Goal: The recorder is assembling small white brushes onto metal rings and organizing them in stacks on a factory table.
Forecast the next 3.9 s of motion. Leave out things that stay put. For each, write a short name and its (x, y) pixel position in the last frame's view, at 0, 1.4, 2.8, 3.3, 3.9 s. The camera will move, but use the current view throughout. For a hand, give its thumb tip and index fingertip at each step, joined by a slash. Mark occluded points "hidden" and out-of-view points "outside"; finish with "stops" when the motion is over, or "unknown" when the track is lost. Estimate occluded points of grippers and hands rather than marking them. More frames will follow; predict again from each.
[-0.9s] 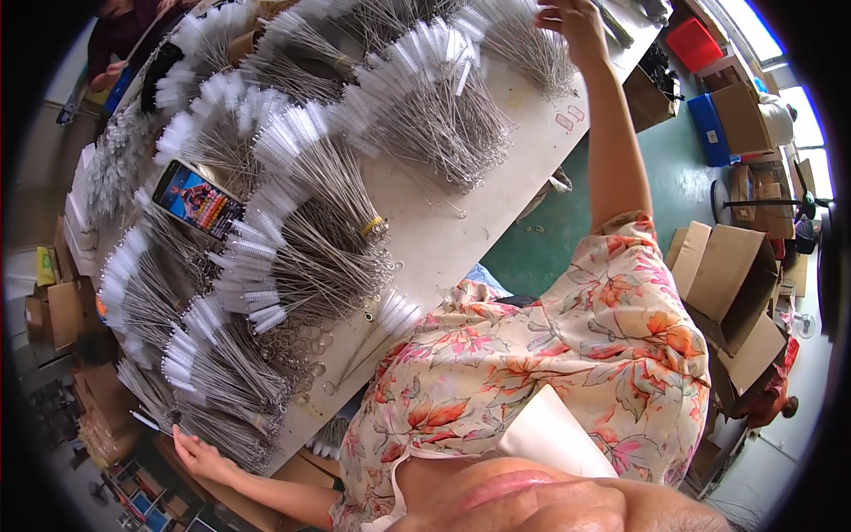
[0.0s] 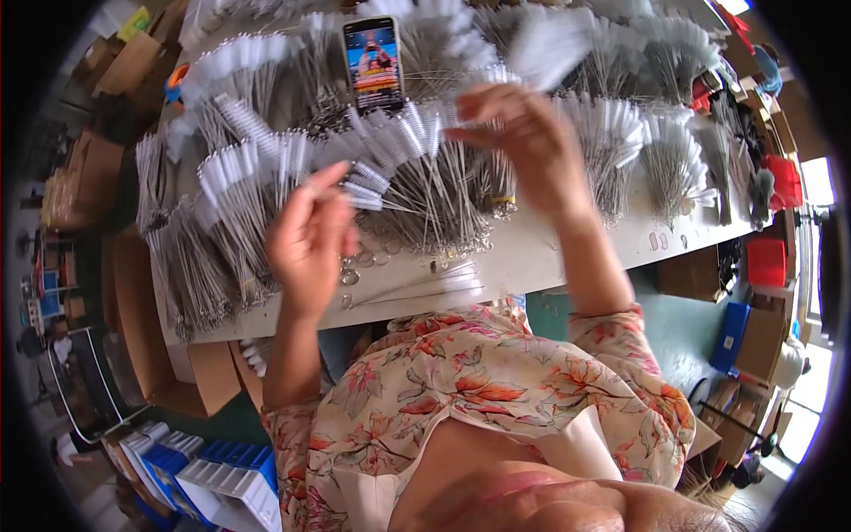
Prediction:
small bunch of white wire brushes: (423, 286) (423, 286) (359, 277) (355, 283) (340, 268)
left hand: (339, 199)/(344, 170) (348, 271)/(336, 252) (344, 277)/(338, 252) (321, 265)/(325, 240) (281, 241)/(297, 220)
right hand: (506, 114)/(481, 115) (538, 247)/(537, 245) (371, 274)/(365, 273) (358, 268)/(353, 262) (345, 251)/(336, 246)

